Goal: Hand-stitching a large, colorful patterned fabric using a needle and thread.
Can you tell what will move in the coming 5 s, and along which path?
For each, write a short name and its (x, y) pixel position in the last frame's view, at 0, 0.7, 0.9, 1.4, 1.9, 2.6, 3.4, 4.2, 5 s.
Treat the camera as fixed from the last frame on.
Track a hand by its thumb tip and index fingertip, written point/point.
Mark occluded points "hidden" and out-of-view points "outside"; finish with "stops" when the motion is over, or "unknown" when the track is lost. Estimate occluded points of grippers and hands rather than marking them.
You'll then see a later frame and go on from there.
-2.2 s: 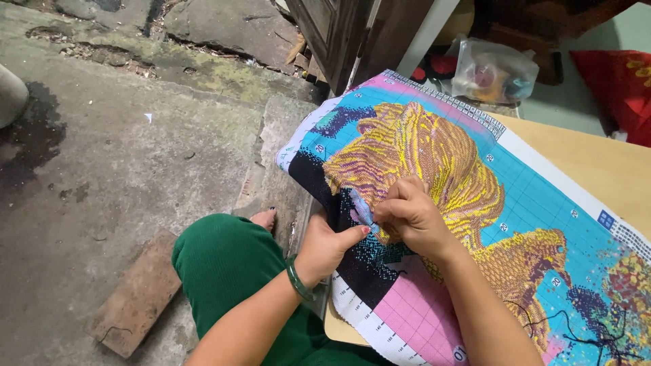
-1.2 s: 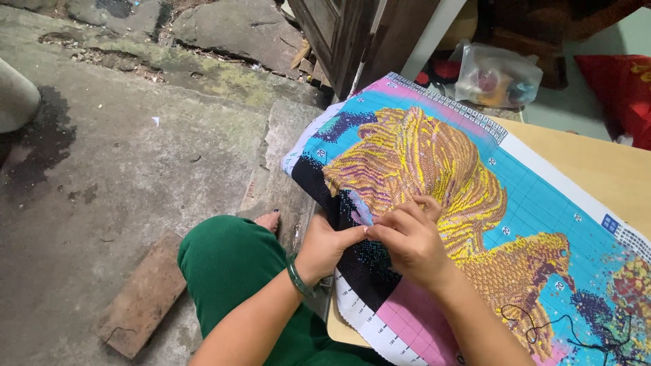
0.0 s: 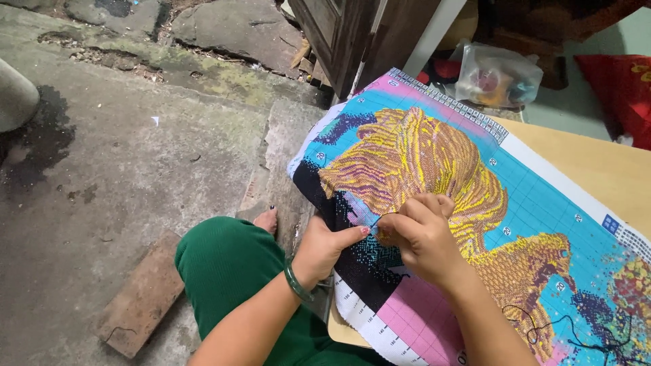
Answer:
needle with black thread: (375, 224) (374, 224) (375, 225) (374, 223) (372, 223) (372, 221) (392, 238) (399, 236) (376, 231)
left hand: (373, 233)/(365, 216) (374, 234)/(364, 215) (374, 234)/(366, 216) (375, 237)/(367, 215) (372, 236)/(364, 212) (372, 235)/(362, 210) (355, 220)/(358, 212) (360, 224)/(361, 210) (362, 230)/(363, 211)
right hand: (390, 216)/(380, 226) (392, 217)/(376, 226) (398, 221)/(374, 227) (390, 213)/(378, 227) (381, 215)/(377, 223) (382, 215)/(375, 222) (403, 234)/(397, 241) (428, 239)/(426, 236) (391, 237)/(378, 237)

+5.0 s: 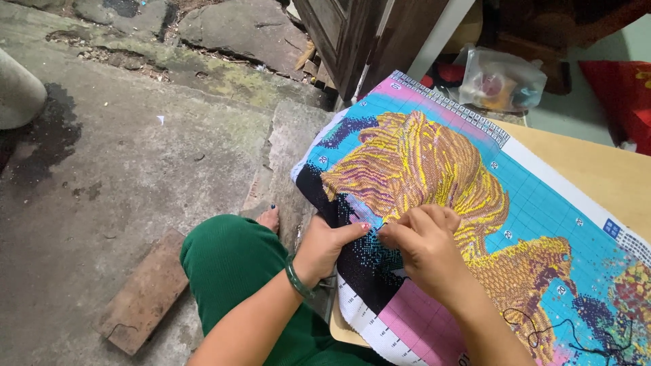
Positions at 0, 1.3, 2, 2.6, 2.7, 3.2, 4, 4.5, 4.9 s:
needle with black thread: (378, 230) (376, 227) (377, 231) (372, 235) (367, 237) (395, 250) (362, 285) (382, 241) (374, 231)
left hand: (364, 229)/(366, 210) (365, 235)/(367, 213) (375, 239)/(367, 214) (367, 230)/(360, 210) (365, 229)/(359, 209) (360, 219)/(362, 212) (355, 219)/(360, 210) (361, 233)/(362, 211) (361, 231)/(362, 215)
right hand: (393, 236)/(381, 236) (387, 233)/(382, 226) (388, 218)/(378, 231) (382, 232)/(368, 234) (379, 229)/(367, 238) (419, 250)/(424, 256) (384, 299)/(378, 308) (401, 240)/(389, 246) (389, 233)/(378, 235)

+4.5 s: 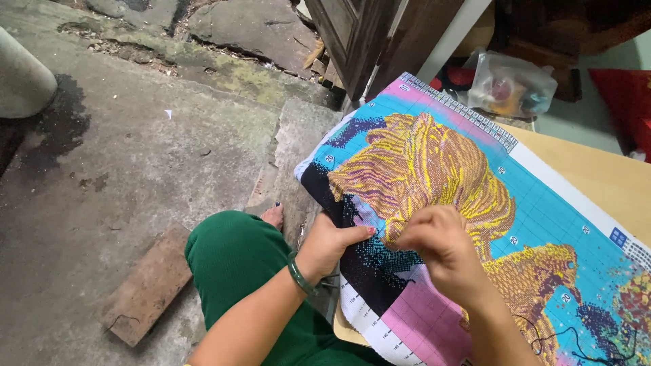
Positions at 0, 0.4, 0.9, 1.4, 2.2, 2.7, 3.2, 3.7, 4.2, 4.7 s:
needle with black thread: (390, 242) (382, 232) (382, 230) (382, 231) (381, 228) (383, 237) (409, 250) (398, 247) (387, 244) (386, 243)
left hand: (369, 234)/(370, 212) (369, 232)/(370, 215) (369, 232)/(370, 216) (379, 239)/(374, 215) (382, 240)/(376, 217) (367, 236)/(372, 208) stops
right hand: (409, 242)/(397, 248) (397, 235)/(386, 236) (398, 239)/(386, 234) (399, 229)/(385, 234) (395, 221)/(384, 232) (390, 245)/(383, 241) (427, 253)/(430, 252) (408, 252)/(400, 251) (393, 254)/(391, 248) (392, 253)/(389, 248)

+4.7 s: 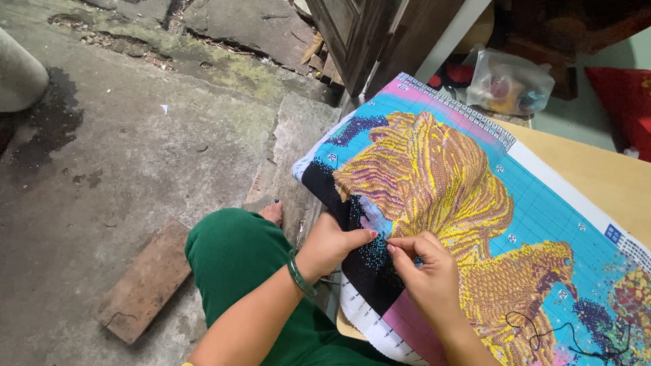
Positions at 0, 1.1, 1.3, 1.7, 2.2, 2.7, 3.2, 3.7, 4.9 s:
needle with black thread: (386, 241) (384, 242) (384, 242) (384, 242) (383, 240) (376, 236) (411, 239) (404, 246) (387, 241)
right hand: (392, 250)/(388, 246) (389, 247)/(386, 250) (390, 246)/(387, 250) (390, 246)/(386, 250) (389, 246)/(386, 249) (386, 238)/(379, 227) (431, 228)/(431, 231) (413, 250)/(405, 248) (391, 249)/(388, 249)

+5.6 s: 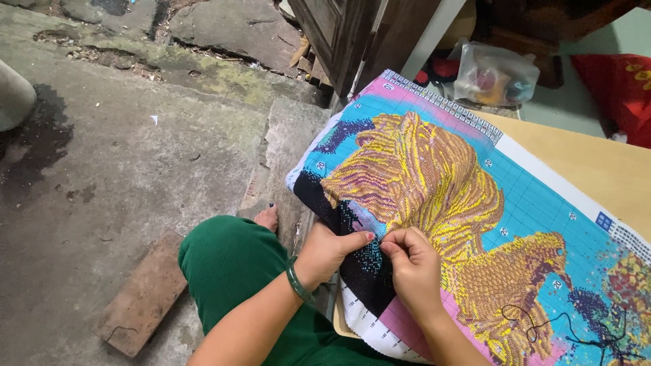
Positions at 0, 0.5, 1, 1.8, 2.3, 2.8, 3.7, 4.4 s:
left hand: (368, 239)/(369, 221) (368, 240)/(370, 231) (372, 249)/(372, 230) (369, 245)/(371, 225) (370, 245)/(371, 226) (370, 244)/(371, 224) (383, 245)/(373, 216) (364, 224)/(368, 222)
right hand: (388, 245)/(384, 250) (384, 242)/(394, 238) (394, 236)/(385, 236) (398, 240)/(386, 239) (396, 245)/(386, 238) (400, 245)/(386, 237) (396, 224)/(383, 235) (392, 250)/(389, 258)

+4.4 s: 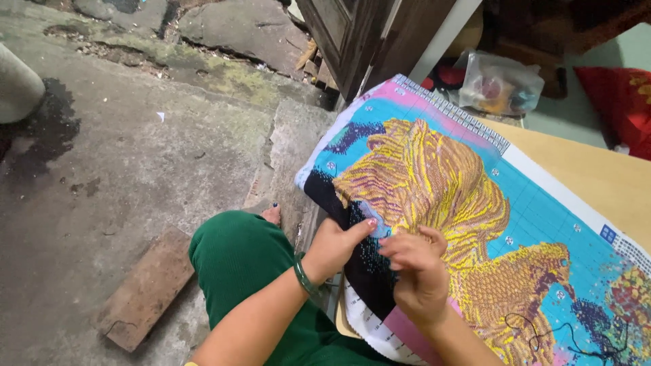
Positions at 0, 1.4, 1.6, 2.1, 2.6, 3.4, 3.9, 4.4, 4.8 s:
left hand: (369, 226)/(373, 223) (375, 246)/(377, 221) (375, 246)/(377, 221) (377, 246)/(379, 221) (386, 249)/(380, 224) (384, 248)/(380, 225) (384, 248)/(379, 225) (382, 250)/(377, 224) (378, 243)/(382, 226)
right hand: (397, 253)/(395, 260) (404, 246)/(391, 239) (406, 248)/(391, 239) (399, 242)/(392, 241) (399, 232)/(391, 243) (398, 233)/(391, 243) (394, 236)/(391, 243) (396, 238)/(389, 243) (394, 258)/(391, 246)

